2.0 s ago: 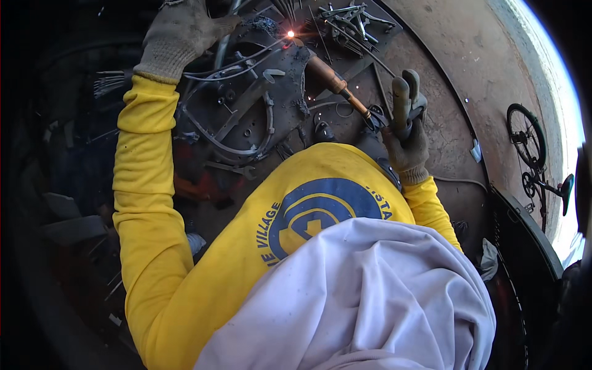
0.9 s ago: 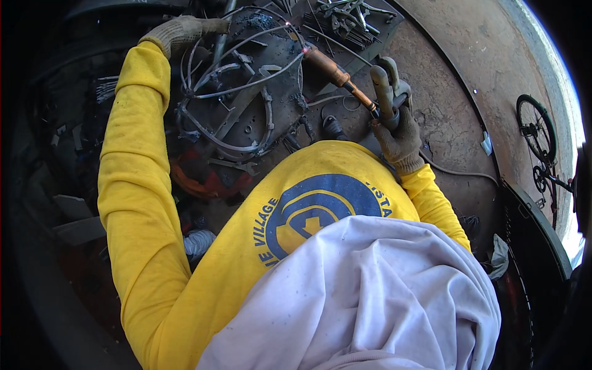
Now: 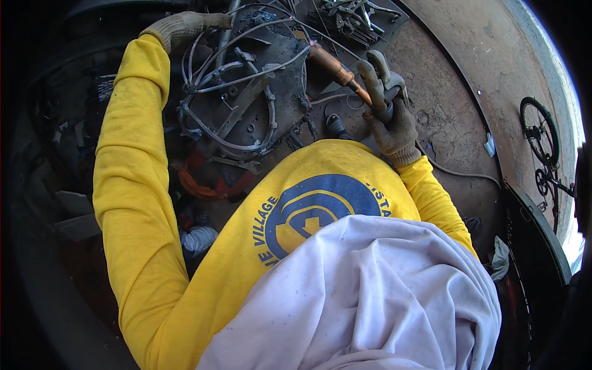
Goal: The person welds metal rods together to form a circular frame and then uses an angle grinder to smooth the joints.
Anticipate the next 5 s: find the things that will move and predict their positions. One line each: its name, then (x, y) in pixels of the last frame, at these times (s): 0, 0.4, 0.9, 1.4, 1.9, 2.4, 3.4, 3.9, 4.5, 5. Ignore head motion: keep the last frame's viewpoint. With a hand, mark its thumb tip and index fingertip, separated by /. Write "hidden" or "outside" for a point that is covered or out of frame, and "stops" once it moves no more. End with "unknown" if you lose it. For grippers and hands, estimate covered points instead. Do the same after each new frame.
welding electrode holder with rod: (380, 88) (379, 87) (379, 85) (385, 86) (381, 83) (380, 83) (385, 38) (368, 18) (379, 13) (459, 33)
rounded metal rod frame: (248, 46) (247, 46) (247, 46) (249, 44) (250, 45) (250, 46) (258, 33) (265, 31) (269, 22) outside
left hand: (233, 17)/(223, 27) (228, 24)/(216, 31) (229, 20)/(223, 32) (230, 19)/(227, 28) (230, 17)/(220, 30) (229, 19)/(224, 28) (233, 14)/(210, 32) (240, 6)/(216, 26) (230, 81)/(221, 30) (213, 27)/outside
right hand: (365, 117)/(379, 95) (364, 117)/(379, 97) (363, 113)/(380, 99) (370, 116)/(385, 95) (367, 113)/(382, 92) (367, 112)/(383, 93) (350, 68)/(353, 56) (322, 52)/(330, 46) (318, 47)/(328, 32) (416, 43)/(418, 37)

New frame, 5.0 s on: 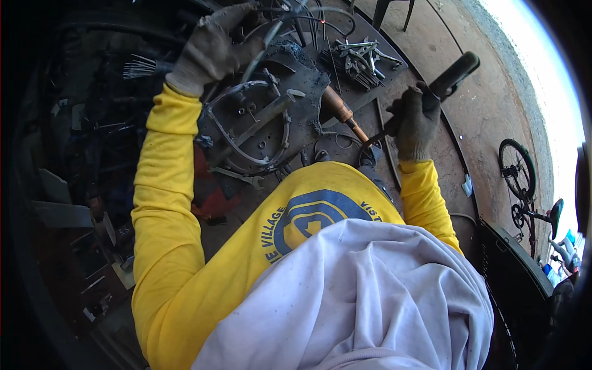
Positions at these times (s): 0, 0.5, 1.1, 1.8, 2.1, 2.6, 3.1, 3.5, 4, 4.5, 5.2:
welding electrode holder with rod: (448, 81) (429, 147) (378, 129) (370, 124) (369, 123) (370, 123) (378, 120) (375, 122) stops
rounded metal rod frame: (287, 20) (274, 65) (269, 75) (270, 71) stops
left hand: (259, 43)/(256, 9) (254, 18)/(254, 29) (234, 22)/(238, 44) (235, 14)/(245, 29) (238, 12)/(246, 26) (243, 11)/(252, 23) (238, 14)/(246, 23) (241, 11)/(250, 24) (234, 24)/(236, 22) (246, 12)/(251, 26) (248, 11)/(254, 28)
right hand: (413, 89)/(415, 84) (406, 163)/(417, 148) (368, 156)/(381, 136) (359, 152)/(372, 133) (359, 151)/(372, 131) (360, 145)/(372, 129) (366, 144)/(377, 128) (363, 149)/(377, 132) (359, 147)/(374, 127) (365, 140)/(373, 124) (361, 149)/(375, 134)

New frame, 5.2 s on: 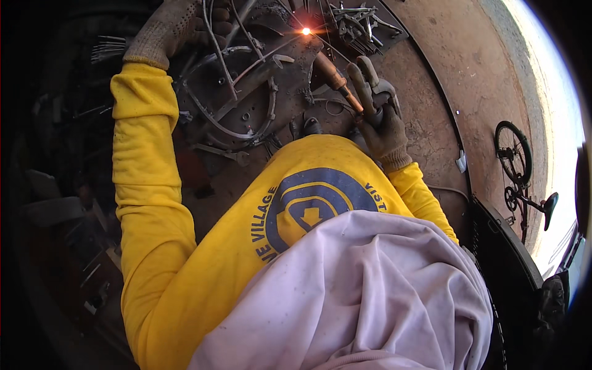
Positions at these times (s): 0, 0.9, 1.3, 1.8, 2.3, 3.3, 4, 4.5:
welding electrode holder with rod: (371, 92) (383, 93) (403, 103) (401, 111) (402, 117) (414, 34) (365, 29) (365, 30)
rounded metal rod frame: (257, 35) (254, 36) (258, 33) (255, 33) (268, 13) (309, 50) (298, 63) (309, 54)
left hand: outside outside outside/(222, 1) (231, 8)/outside outside (275, 72)/(303, 45) (269, 95)/(293, 63) (325, 78)/(254, 53)
right hand: (357, 121)/(372, 105) (364, 117)/(381, 100) (380, 125)/(395, 109) (383, 135)/(398, 111) (384, 141)/(400, 116) (393, 59)/(393, 55) (341, 60)/(352, 63) (339, 65)/(357, 66)

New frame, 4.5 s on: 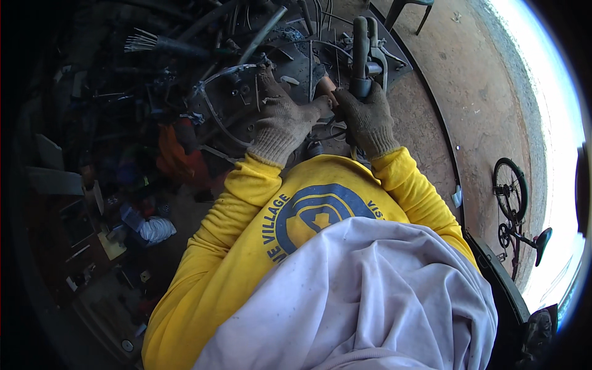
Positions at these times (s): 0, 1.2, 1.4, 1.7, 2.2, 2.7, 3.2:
welding electrode holder with rod: (364, 61) (429, 121) (414, 124) (400, 123) (397, 121) (399, 118) (400, 116)
rounded metal rod frame: (313, 79) (286, 43) (295, 46) (292, 46) stops
left hand: (324, 101)/(267, 72) (255, 50)/(273, 22) (263, 51)/(284, 19) (261, 55)/(278, 26) (256, 59)/(262, 40) (251, 61)/(259, 46) (252, 59)/(255, 47)
right hand: (336, 90)/(355, 93) (402, 145)/(410, 128) (392, 150)/(401, 130) (382, 153)/(393, 132) (381, 151)/(393, 128) (387, 150)/(397, 116) (384, 147)/(394, 127)

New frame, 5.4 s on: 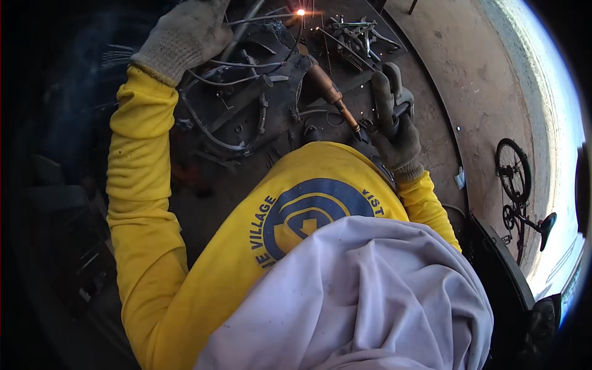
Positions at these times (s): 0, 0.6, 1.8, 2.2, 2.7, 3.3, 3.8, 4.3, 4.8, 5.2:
welding electrode holder with rod: (388, 100) (386, 108) (381, 105) (380, 103) (387, 104) (383, 104) (381, 104) (410, 99) (416, 98) (418, 97)
rounded metal rod frame: (248, 32) (266, 48) (268, 51) (264, 52) (266, 51) (264, 51) (263, 52) (265, 48) (275, 43) (281, 52)
left hand: (220, 27)/outside (254, 23)/outside (257, 26)/outside (254, 22)/(260, 5) (257, 30)/outside (248, 31)/outside (250, 31)/outside (264, 40)/outside (255, 30)/outside (254, 37)/(265, 10)
right hand: (372, 130)/(384, 108) (372, 132)/(386, 113) (369, 129)/(381, 111) (370, 128)/(383, 107) (373, 129)/(386, 107) (372, 132)/(383, 115) (368, 130)/(382, 106) (387, 124)/(398, 111) (389, 124)/(402, 109) (391, 120)/(402, 111)

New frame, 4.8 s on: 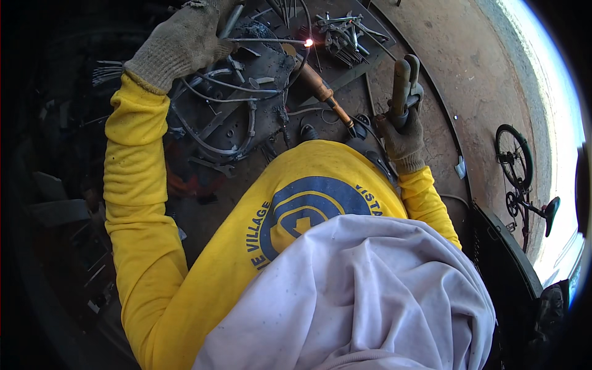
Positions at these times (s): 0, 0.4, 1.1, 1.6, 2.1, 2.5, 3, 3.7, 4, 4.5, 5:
welding electrode holder with rod: (403, 91) (406, 89) (350, 43) (356, 22) (444, 35) (419, 108) (359, 92) (344, 94) stops
rounded metal rod frame: (252, 50) (260, 58) (271, 43) (276, 32) (275, 6) (259, 36) (256, 61) stops
left hand: (231, 39)/outside (232, 45)/(240, 18) (259, 23)/(222, 43) (222, 87)/(243, 35) (256, 2)/outside outside/(237, 2) (215, 26)/(222, 29) (210, 30)/(220, 32) (209, 23)/(219, 31) (213, 28)/(222, 32) (206, 36)/(222, 30)
right hand: (378, 119)/(391, 103) (379, 115)/(391, 104) (311, 89)/(324, 60) (325, 55)/(336, 56) (410, 44)/(411, 39) (391, 130)/(401, 113) (344, 125)/(358, 107) (335, 128)/(350, 112) stops

